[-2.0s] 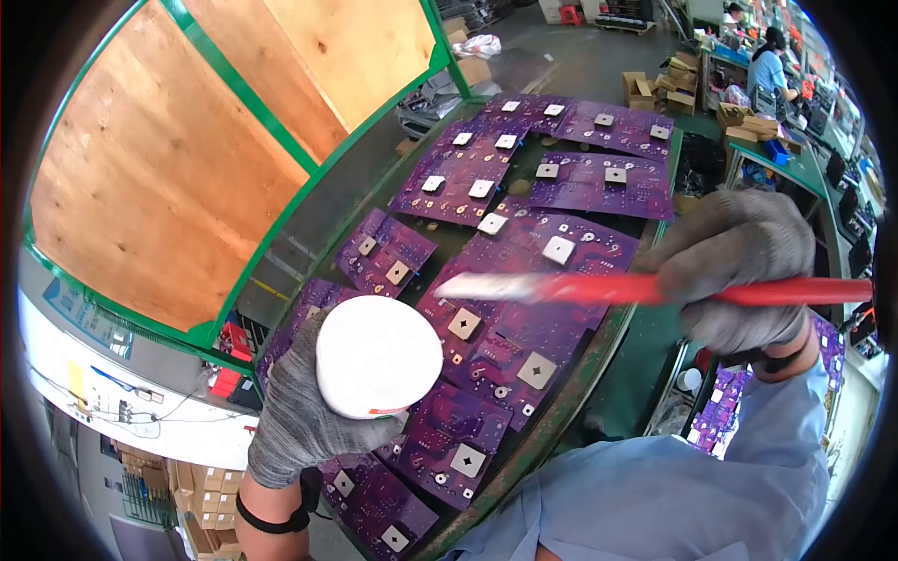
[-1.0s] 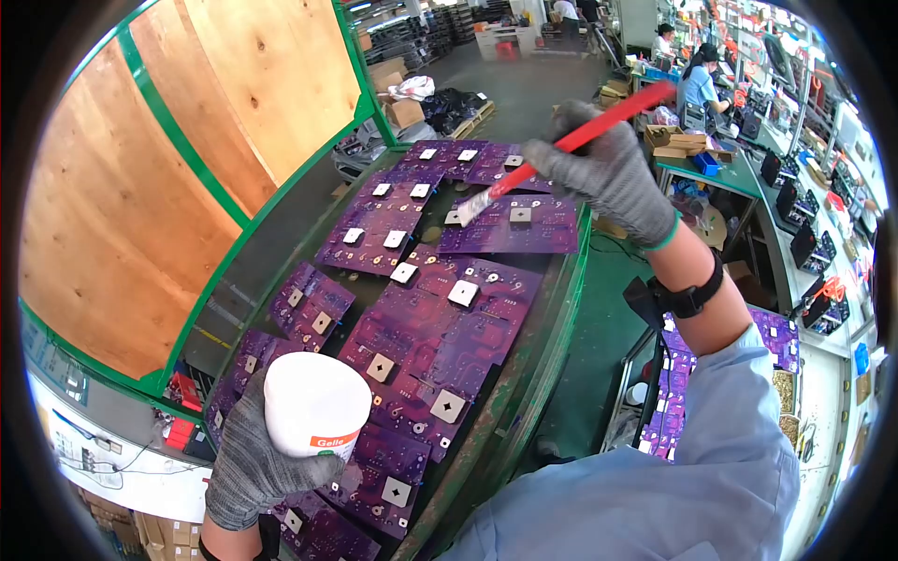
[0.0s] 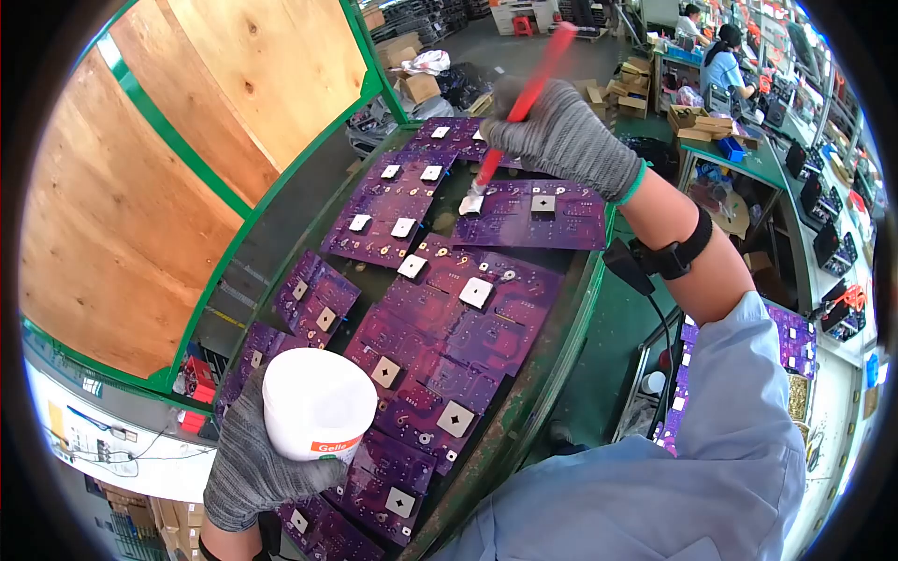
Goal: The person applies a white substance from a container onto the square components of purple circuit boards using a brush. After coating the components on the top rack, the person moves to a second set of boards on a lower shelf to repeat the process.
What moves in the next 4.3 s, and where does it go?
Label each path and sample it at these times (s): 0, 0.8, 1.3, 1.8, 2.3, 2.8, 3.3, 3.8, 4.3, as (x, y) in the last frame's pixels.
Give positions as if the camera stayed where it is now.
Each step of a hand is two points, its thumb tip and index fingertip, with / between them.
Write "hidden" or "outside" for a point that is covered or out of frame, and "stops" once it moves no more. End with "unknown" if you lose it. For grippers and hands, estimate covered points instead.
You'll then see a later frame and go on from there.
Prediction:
red-handled brush: (518, 115) (515, 98) (510, 102) (529, 117) (485, 420) (499, 363) (628, 125) (636, 124) (620, 122)
left hand: (349, 464)/(304, 371) (347, 471)/(297, 372) (348, 468)/(302, 373) (334, 468)/(284, 368) (342, 472)/(294, 362) (352, 458)/(315, 367) (339, 458)/(304, 360) (338, 467)/(293, 366) (341, 457)/(300, 357)
right hand: (485, 135)/(505, 124) (477, 111)/(505, 108) (475, 125)/(502, 116) (488, 123)/(507, 123) (419, 422)/(368, 408) (422, 363)/(401, 347) (587, 136)/(612, 142) (600, 139)/(618, 139) (579, 142)/(599, 137)

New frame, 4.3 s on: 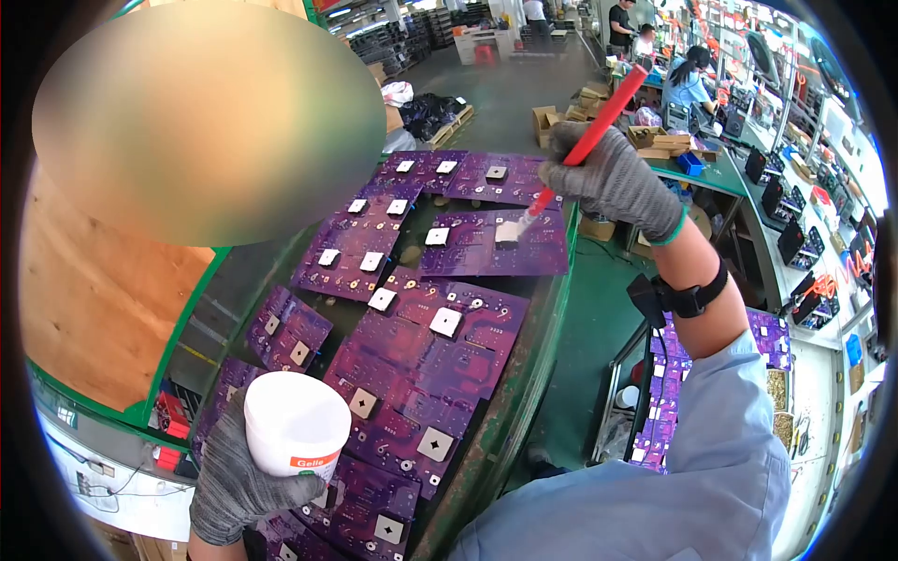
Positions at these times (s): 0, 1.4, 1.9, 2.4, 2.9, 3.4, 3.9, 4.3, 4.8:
white plastic tub with orange label: (296, 428) (291, 410) (292, 416) (311, 407) (341, 394) (319, 384) (323, 388) (326, 392) (330, 397)
red-handled brush: (578, 151) (601, 165) (600, 154) (617, 179) (534, 385) (545, 100) (532, 94) (535, 106) (565, 107)
left hand: (328, 485)/(280, 390) (321, 465)/(273, 374) (327, 477)/(270, 380) (343, 471)/(283, 368) (376, 461)/(316, 345) (353, 437)/(309, 347) (358, 444)/(306, 353) (362, 451)/(306, 353) (359, 460)/(301, 355)
right hand: (540, 173)/(558, 167) (563, 179)/(580, 172) (564, 160)/(584, 163) (586, 178)/(591, 174) (468, 386)/(406, 377) (505, 122)/(517, 114) (511, 99)/(520, 108) (515, 113)/(525, 114) (541, 113)/(550, 118)

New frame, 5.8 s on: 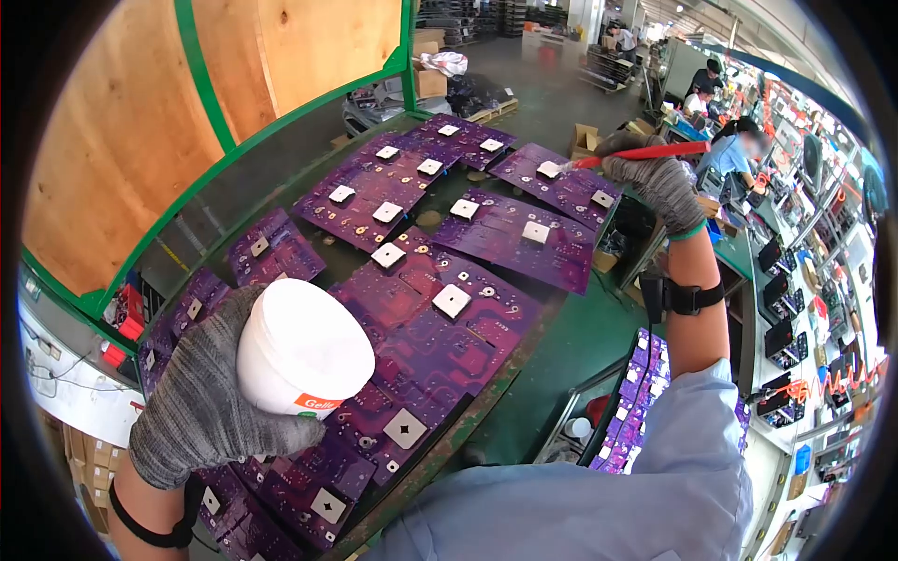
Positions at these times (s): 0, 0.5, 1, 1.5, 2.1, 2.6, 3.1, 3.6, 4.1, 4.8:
white plastic tub with orange label: (305, 351) (307, 350) (312, 348) (296, 343) (321, 357) (313, 356) (331, 360) (316, 365) (307, 366) (295, 357)
red-handled brush: (631, 154) (636, 149) (678, 227) (589, 414) (497, 459) (723, 212) (697, 169) (675, 148) (661, 143) (668, 152)
left hand: (320, 438)/(282, 295) (324, 434)/(285, 299) (326, 423)/(282, 279) (319, 421)/(281, 281) (352, 445)/(317, 300) (342, 434)/(310, 309) (359, 441)/(318, 299) (342, 444)/(303, 315) (333, 442)/(297, 319) (311, 428)/(279, 305)
right hand: (605, 162)/(604, 152) (606, 162)/(601, 151) (689, 241)/(682, 201) (474, 392)/(452, 373) (450, 431)/(406, 394) (674, 196)/(691, 189) (670, 160)/(678, 166) (645, 151)/(655, 156) (632, 144)/(648, 142) (640, 151)/(656, 154)

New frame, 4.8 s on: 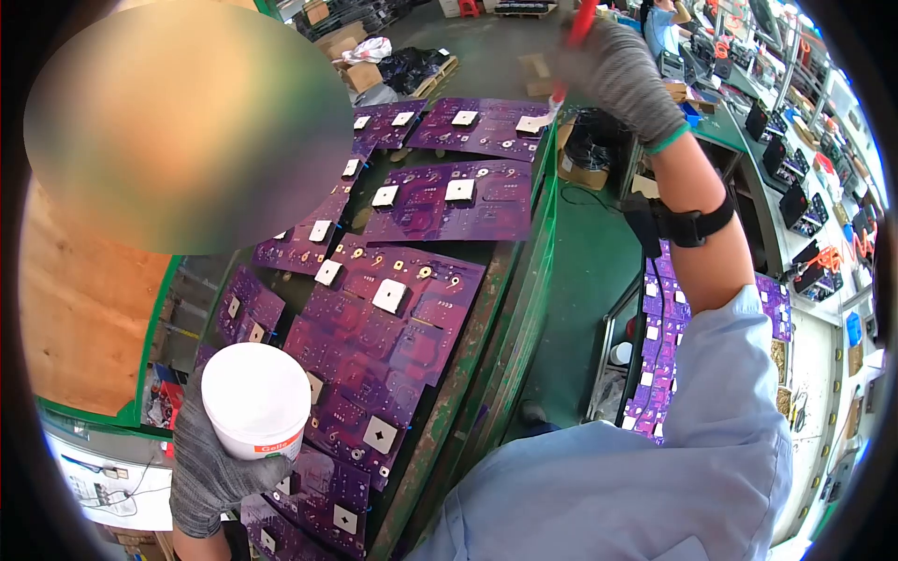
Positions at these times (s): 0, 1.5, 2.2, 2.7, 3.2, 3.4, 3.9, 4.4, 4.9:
white plastic tub with orange label: (257, 403) (186, 499) (170, 492) (179, 485) (197, 500) stops
red-handled brush: (572, 45) (163, 511) (142, 545) (150, 263) (176, 249) (171, 248) (190, 233) (187, 239) (178, 248)
left hand: (286, 459)/(234, 363) (226, 529)/(152, 476) (195, 535)/(157, 453) (203, 519)/(166, 454) (222, 525)/(190, 482) (220, 523)/(194, 483) (223, 527)/(194, 477) (224, 527)/(188, 474) (225, 529)/(185, 473)
right hand: (537, 57)/(562, 53) outside/(145, 492) (151, 532)/(126, 530) (145, 303)/(161, 293) (176, 273)/(194, 275) (170, 267)/(186, 268) (186, 254)/(200, 252) (181, 258)/(197, 256) (173, 263)/(186, 265)

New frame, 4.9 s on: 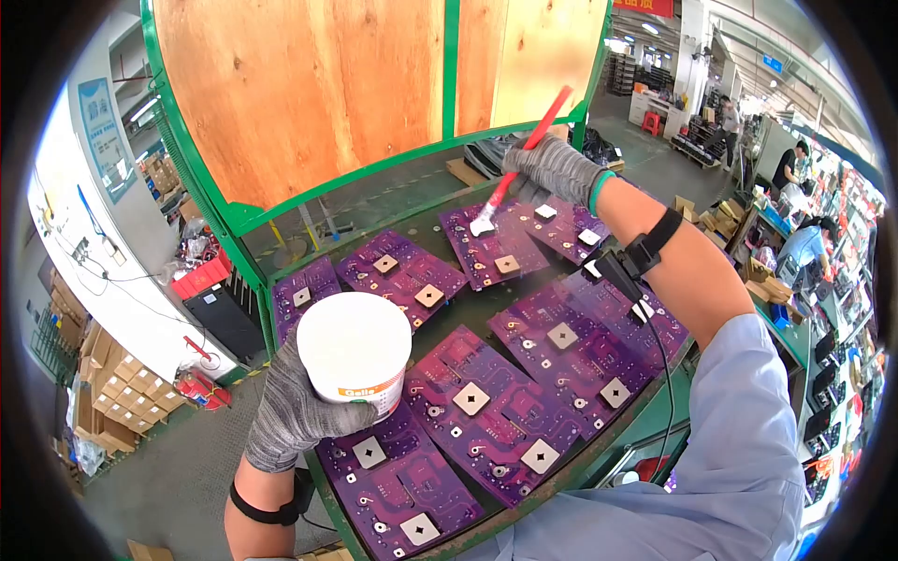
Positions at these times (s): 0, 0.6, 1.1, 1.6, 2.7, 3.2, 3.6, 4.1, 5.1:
white plastic tub with orange label: (354, 356) (345, 369) (353, 353) (377, 354) (355, 368) (352, 366) (350, 364) (372, 361) (381, 379)
red-handled brush: (522, 154) (543, 161) (552, 334) (553, 350) (570, 178) (585, 176) (594, 182) (596, 181) (567, 395)
left hand: (383, 416)/(351, 323) (366, 433)/(325, 330) (381, 417)/(346, 312) (402, 419)/(377, 308) (372, 428)/(355, 337) unknown
right hand: (507, 158)/(510, 170) (527, 160)/(530, 169) (473, 365)/(446, 331) (489, 372)/(449, 354) (555, 176)/(559, 190) (572, 169)/(576, 187) (579, 176)/(583, 189) (581, 179)/(580, 189) (476, 401)/(462, 384)

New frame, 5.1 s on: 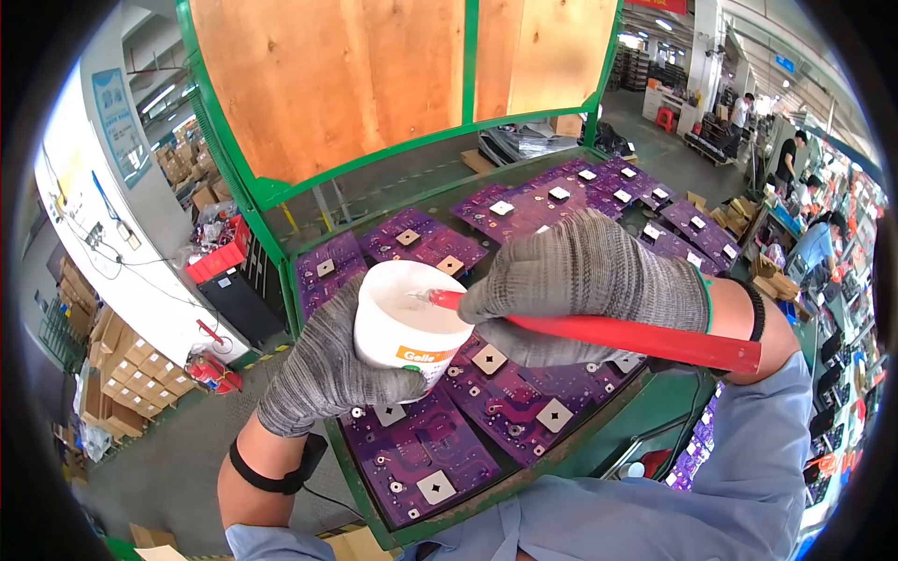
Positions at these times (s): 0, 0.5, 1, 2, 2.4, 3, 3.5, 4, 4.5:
white plastic tub with orange label: (410, 325) (399, 319) (407, 311) (428, 320) (439, 322) (457, 333) (486, 342) (466, 340) (467, 343)
red-handled brush: (582, 327) (675, 220) (651, 214) (659, 207) (674, 192) (683, 337) (693, 354) (720, 277) (730, 267)
left hand: (428, 386)/(412, 282) (413, 374)/(395, 283) (425, 363)/(400, 279) (449, 376)/(422, 283) (444, 389)/(425, 281) (469, 399)/(454, 294) (501, 402)/(477, 299) (481, 404)/(456, 303) (486, 408)/(459, 312)
right hand: (501, 335)/(490, 314) (655, 222)/(658, 236) (628, 224)/(632, 233) (638, 212)/(641, 222) (660, 185)/(652, 188) (583, 348)/(583, 331) (631, 323)/(622, 312) (702, 276)/(694, 286) (718, 260)/(709, 264)

